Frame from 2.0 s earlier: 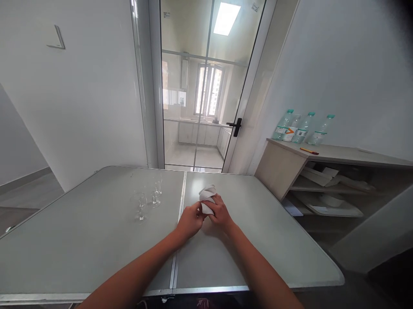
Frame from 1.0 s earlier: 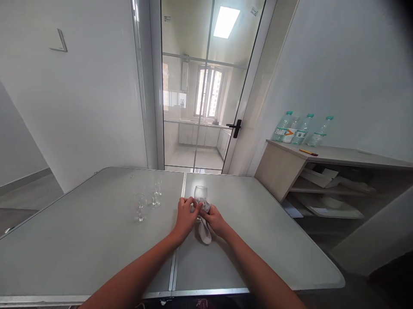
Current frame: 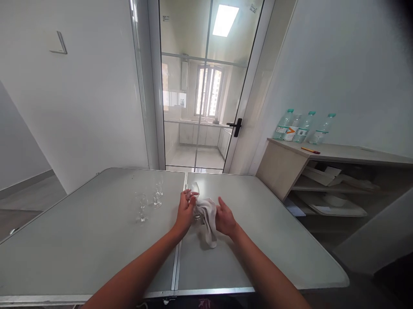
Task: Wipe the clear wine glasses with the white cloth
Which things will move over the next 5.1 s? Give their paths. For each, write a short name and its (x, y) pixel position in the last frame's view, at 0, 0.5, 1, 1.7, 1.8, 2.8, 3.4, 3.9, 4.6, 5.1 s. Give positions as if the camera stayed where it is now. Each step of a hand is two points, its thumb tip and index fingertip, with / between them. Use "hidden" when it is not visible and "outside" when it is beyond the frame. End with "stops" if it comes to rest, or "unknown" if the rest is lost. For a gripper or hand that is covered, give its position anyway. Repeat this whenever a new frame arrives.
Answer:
white cloth: (208, 221) (208, 229) (209, 228) (209, 227) (209, 225) (207, 204) (210, 218) (211, 222) (216, 229) (215, 225)
clear wine glass: (195, 199) (200, 200) (200, 199) (204, 205) (206, 207) (203, 206) (203, 206) (205, 208) (208, 212) (204, 205)
left hand: (193, 195)/(192, 192) (202, 204)/(198, 193) (202, 203)/(198, 193) (205, 211)/(202, 197) (204, 213)/(201, 197) (201, 210)/(200, 196) (201, 209)/(202, 197) (202, 211)/(203, 199) (205, 214)/(207, 202) (205, 210)/(202, 196)
right hand: (217, 198)/(202, 209) (198, 220)/(195, 207) (201, 215)/(196, 209) (201, 216)/(200, 209) (201, 215)/(200, 207) (203, 210)/(201, 202) (205, 209)/(205, 200) (207, 208)/(205, 200) (207, 213)/(204, 208) (209, 205)/(208, 208)

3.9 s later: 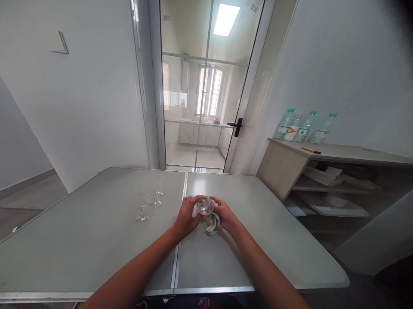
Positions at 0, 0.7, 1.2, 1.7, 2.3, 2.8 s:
white cloth: (211, 221) (216, 228) (215, 225) (202, 224) stops
clear wine glass: (205, 207) (208, 211) (205, 205) (198, 200) (196, 202) (203, 199)
left hand: (202, 210)/(203, 198) (205, 214)/(207, 201) (205, 210)/(202, 195) (200, 204)/(195, 191) stops
right hand: (207, 208)/(205, 200) (207, 213)/(204, 207) (209, 205)/(208, 207) (205, 223)/(192, 216) (207, 224)/(191, 216) (208, 221)/(198, 209)

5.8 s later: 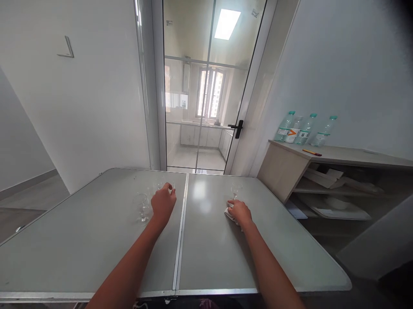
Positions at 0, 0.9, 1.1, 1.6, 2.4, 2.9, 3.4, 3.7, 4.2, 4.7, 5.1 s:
white cloth: (230, 215) (213, 221) (213, 216) (213, 210) (213, 219) (213, 215) (213, 214) (214, 215) (214, 218) (214, 218) (216, 221)
clear wine glass: (168, 192) (188, 197) (193, 206) (198, 206) (199, 218) (204, 213) (201, 216) stops
left hand: (173, 190)/(171, 190) (185, 187)/(186, 188) (194, 194)/(191, 188) (198, 211)/(202, 196) (206, 220)/(207, 208) (203, 219)/(207, 205) (206, 215)/(206, 207) (206, 220)/(207, 207) stops
right hand: (233, 209)/(228, 203) (212, 212)/(206, 204) (213, 208)/(212, 198) (213, 202)/(219, 203) (212, 219)/(205, 207) (216, 200)/(207, 194) (215, 200)/(208, 198) (218, 200)/(209, 196) (213, 203)/(206, 200) (212, 205)/(207, 204) (214, 206)/(208, 195)

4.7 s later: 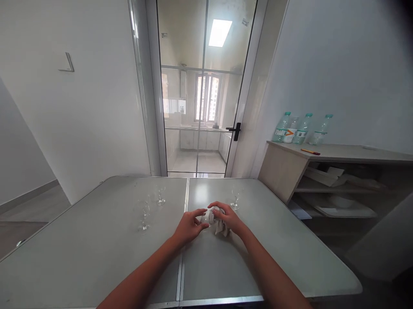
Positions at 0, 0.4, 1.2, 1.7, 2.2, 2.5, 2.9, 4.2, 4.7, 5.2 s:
white cloth: (216, 222) (218, 225) (216, 223) (209, 216) (214, 222) (213, 220) (216, 225) (219, 224) (211, 218) (207, 205)
clear wine glass: (204, 221) (206, 222) (205, 220) (204, 219) (206, 220) (208, 220) (211, 225) (212, 217) (206, 208) (205, 209)
left hand: (207, 225)/(208, 211) (209, 225)/(209, 211) (206, 225)/(208, 213) (208, 226)/(205, 215) (207, 227)/(203, 220) (203, 223)/(203, 222) (205, 231)/(206, 229) (207, 225)/(207, 222) (205, 212)/(204, 217) (205, 219)/(203, 225)
right hand: (213, 209)/(209, 208) (216, 210)/(210, 199) (214, 212)/(207, 203) (213, 210)/(207, 206) (208, 211)/(208, 209) (209, 210)/(209, 208) (213, 210)/(209, 217) (218, 201)/(213, 207) (217, 203)/(211, 196) (209, 218)/(198, 208)

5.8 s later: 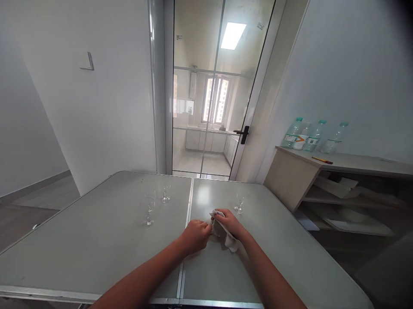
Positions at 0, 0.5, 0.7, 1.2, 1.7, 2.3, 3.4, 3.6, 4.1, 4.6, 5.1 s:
white cloth: (225, 233) (229, 227) (221, 224) (214, 212) (223, 222) (208, 233) (213, 236) (212, 235) (209, 235) (216, 236) (211, 240)
clear wine glass: (216, 225) (218, 220) (212, 215) (212, 216) (215, 218) (204, 208) (205, 211) (204, 209) (200, 209) (206, 210) (208, 212)
left hand: (211, 232)/(208, 235) (214, 225)/(212, 225) (211, 216)/(208, 220) (217, 224)/(210, 233) (214, 221)/(211, 227) (205, 218)/(203, 228) (204, 209)/(201, 201) (204, 209)/(200, 199) (200, 207)/(195, 197) (205, 211)/(202, 199) (208, 217)/(205, 202)
right hand: (213, 215)/(214, 222) (220, 205)/(215, 215) (224, 203)/(216, 203) (214, 214)/(210, 211) (229, 201)/(214, 204) (208, 213)/(203, 211) (208, 219)/(207, 223) (208, 218)/(207, 222) (206, 222)/(204, 221) (210, 220)/(206, 215) (204, 225)/(206, 223)

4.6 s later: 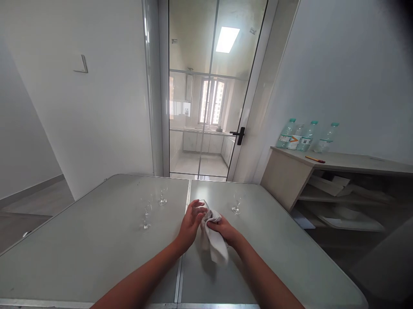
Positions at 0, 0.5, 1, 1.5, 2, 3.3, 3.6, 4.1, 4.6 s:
white cloth: (214, 237) (209, 242) (207, 241) (212, 241) (213, 223) (210, 239) (208, 238) (209, 242) (217, 246)
clear wine glass: (203, 211) (205, 213) (202, 211) (207, 214) (203, 213) (206, 218) (208, 219) (210, 220) (199, 209)
left hand: (201, 212)/(199, 201) (205, 218)/(202, 203) (200, 214)/(197, 199) (206, 220)/(203, 203) (205, 222)/(200, 204) (206, 224)/(205, 207) (206, 225)/(206, 209) (208, 227)/(209, 210) (202, 216)/(198, 201)
right hand: (207, 222)/(204, 217) (201, 227)/(203, 225) (205, 225)/(199, 221) (206, 227)/(205, 226) (217, 204)/(211, 206) (209, 220)/(207, 215) (209, 220)/(206, 212) (209, 221)/(206, 209) (214, 232)/(207, 231)

